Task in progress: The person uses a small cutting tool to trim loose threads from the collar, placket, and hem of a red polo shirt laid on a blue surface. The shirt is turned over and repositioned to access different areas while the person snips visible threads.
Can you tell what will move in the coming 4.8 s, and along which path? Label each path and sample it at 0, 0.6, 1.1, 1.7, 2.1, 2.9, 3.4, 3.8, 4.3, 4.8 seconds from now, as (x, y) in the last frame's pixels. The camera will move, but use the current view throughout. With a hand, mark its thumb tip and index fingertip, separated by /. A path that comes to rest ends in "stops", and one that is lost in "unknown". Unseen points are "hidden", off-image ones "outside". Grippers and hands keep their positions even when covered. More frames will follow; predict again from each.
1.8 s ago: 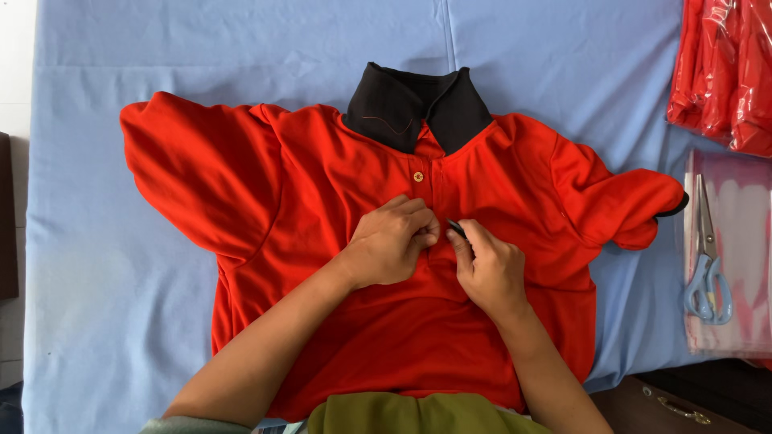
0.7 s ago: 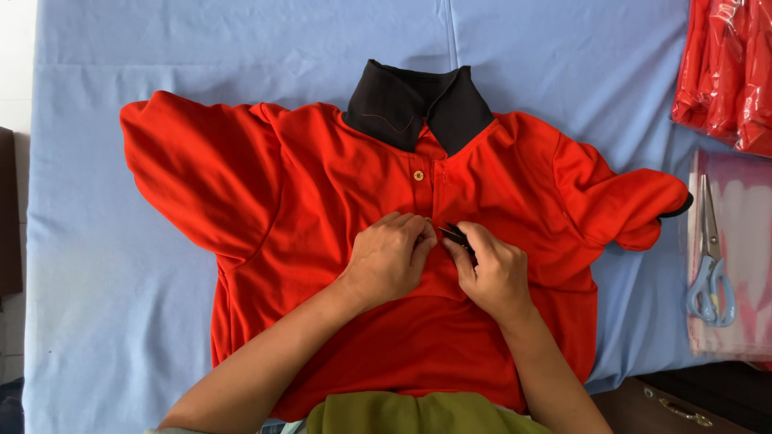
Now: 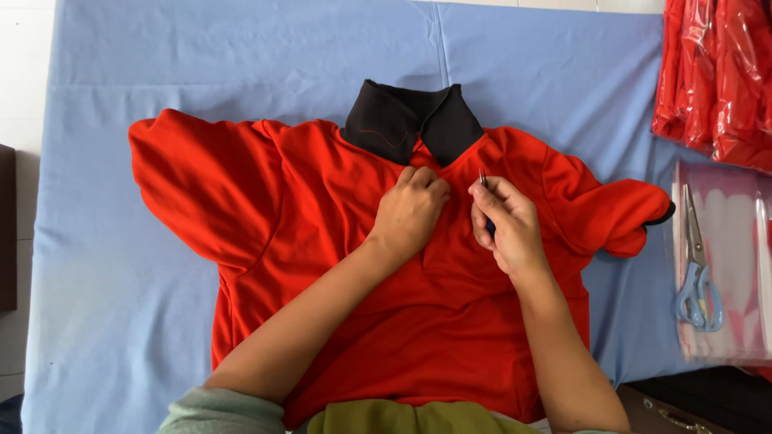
small black thread snips: (486, 199) (489, 191) (451, 203) (452, 197) (485, 189) (488, 190) (469, 191) (446, 181) (469, 179) (501, 171)
left hand: (440, 194)/(438, 193) (436, 187)/(431, 188) (430, 179)/(429, 181) (429, 170)/(427, 173) (422, 158)/(421, 156) (437, 163)/(435, 161) (431, 163)/(429, 165) (430, 160)/(430, 162) (415, 146)/(421, 152) (417, 148)/(419, 146)
right hand: (479, 187)/(470, 192) (476, 185)/(473, 191) (438, 203)/(448, 204) (445, 194)/(451, 202) (476, 186)/(472, 195) (473, 186)/(470, 194) (452, 190)/(463, 189) (437, 183)/(450, 180) (456, 175)/(461, 172) (477, 168)/(483, 177)

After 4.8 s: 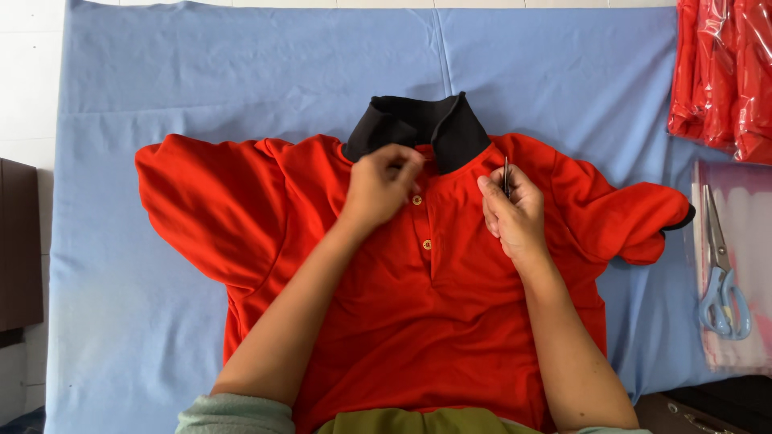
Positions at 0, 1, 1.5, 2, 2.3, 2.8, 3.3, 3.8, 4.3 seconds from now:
small black thread snips: (507, 182) (487, 193) (484, 204) (477, 195) (473, 193) (506, 191) (511, 190) stops
left hand: (419, 161)/(421, 159) (434, 176)/(442, 180) (451, 181)/(455, 185) (453, 183)/(454, 187) (453, 185)/(453, 190) (447, 174)/(453, 180) (455, 188)/(459, 187) (473, 206)/(471, 194) (477, 215)/(474, 193)
right hand: (482, 179)/(488, 188) (462, 197)/(466, 193) (459, 201)/(471, 197) (469, 196)/(482, 192) (467, 196)/(479, 197) (480, 186)/(484, 187) (486, 187)/(488, 186) stops

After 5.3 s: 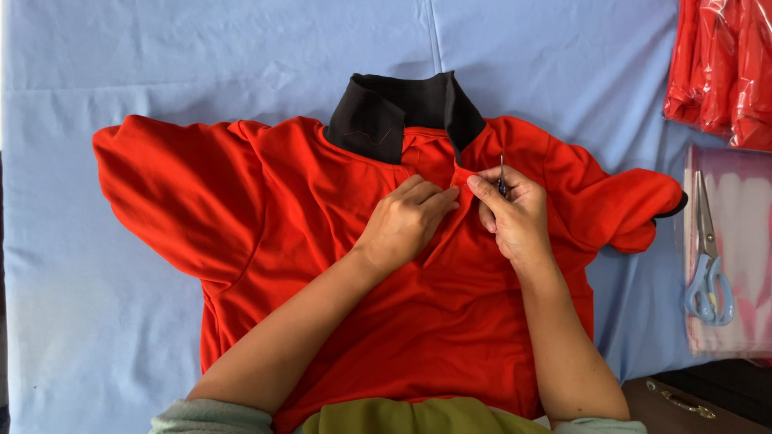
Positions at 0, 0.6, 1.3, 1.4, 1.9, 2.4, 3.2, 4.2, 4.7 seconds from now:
small black thread snips: (503, 184) (494, 199) (467, 202) (468, 200) (488, 197) (492, 197) (482, 199) (467, 200) (463, 197)
left hand: (455, 202)/(457, 196) (449, 198)/(444, 205) (453, 199)/(448, 204) (453, 199)/(448, 204) (450, 187)/(448, 186) (452, 194)/(451, 191) stops
right hand: (473, 179)/(476, 179) (464, 203)/(479, 194) (461, 208)/(477, 214) (462, 204)/(478, 216) (462, 198)/(466, 204) (464, 193)/(462, 199) (464, 202)/(470, 211) (459, 205)/(484, 214) (457, 200)/(478, 214)

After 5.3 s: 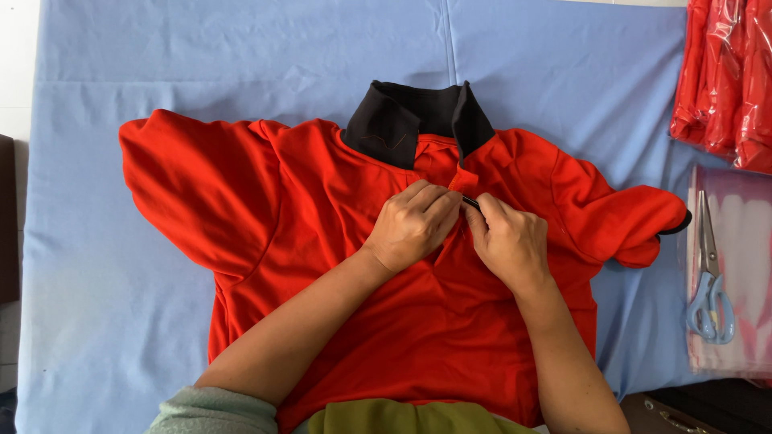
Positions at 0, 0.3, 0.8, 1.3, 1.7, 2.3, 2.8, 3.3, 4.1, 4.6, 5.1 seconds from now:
small black thread snips: (472, 203) (496, 203) (489, 208) (497, 203) (503, 203) (506, 203) (467, 204) (461, 199) (512, 200) (470, 227) (508, 200)
left hand: (457, 199)/(457, 199) (449, 187)/(451, 185) (446, 193)/(447, 193) (449, 183)/(451, 184) (453, 190)/(455, 186) (439, 194)/(446, 194) (441, 188)/(443, 192) (445, 189)/(444, 195) (246, 102)/(267, 140) unknown
right hand: (469, 205)/(484, 223) (468, 198)/(480, 212) (465, 199)/(480, 199) (468, 193)/(472, 199) (469, 194)/(475, 198) (475, 193)/(481, 197) (455, 207)/(469, 205) (458, 202)/(470, 211) (481, 188)/(475, 191) (447, 220)/(424, 194) (482, 200)/(468, 184)

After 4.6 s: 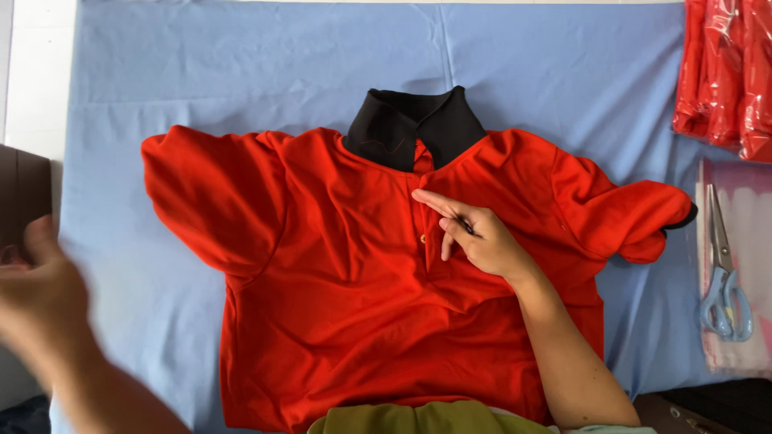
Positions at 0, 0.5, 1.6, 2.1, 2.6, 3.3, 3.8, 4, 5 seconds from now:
small black thread snips: (466, 225) (504, 198) (516, 193) (515, 229) (508, 231) (487, 250) (473, 255) (484, 252) (478, 249)
right hand: (443, 219)/(420, 195) (478, 199)/(464, 184) (481, 190)/(478, 184) (494, 228)/(482, 229) (479, 240)/(480, 229) (469, 240)/(468, 230) (449, 253)/(447, 248) (462, 246)/(457, 241) (447, 247)/(449, 225)

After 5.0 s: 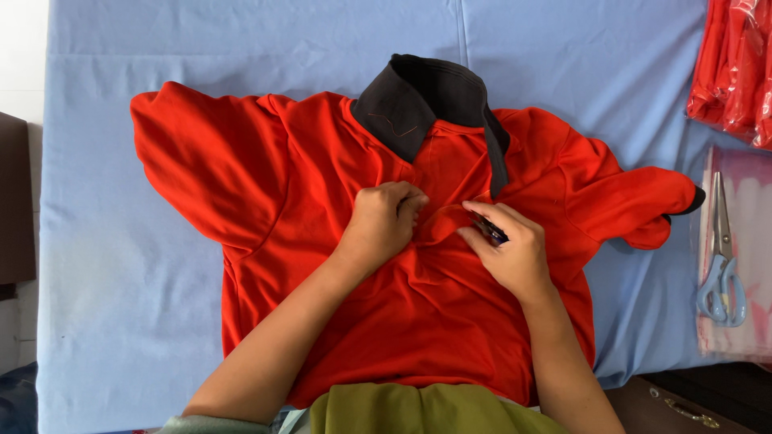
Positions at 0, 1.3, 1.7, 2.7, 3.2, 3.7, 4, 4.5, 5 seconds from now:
small black thread snips: (490, 229) (428, 292) (442, 211) (448, 156) (478, 135) (445, 235) (487, 116) (463, 126) (460, 123)
left hand: (422, 196)/(424, 204) (40, 223)/outside (396, 156)/(394, 127) outside (349, 143)/(351, 119) (425, 124)/(423, 108) (430, 128)/(430, 117) (427, 119)/(422, 112) (425, 117)/(430, 119)
right hand: (456, 226)/(460, 203) (428, 272)/(403, 254) (416, 215)/(403, 210) (424, 155)/(433, 152) (452, 135)/(455, 144) (423, 271)/(415, 269) (471, 113)/(461, 111) (423, 121)/(430, 113) (441, 111)/(436, 119)

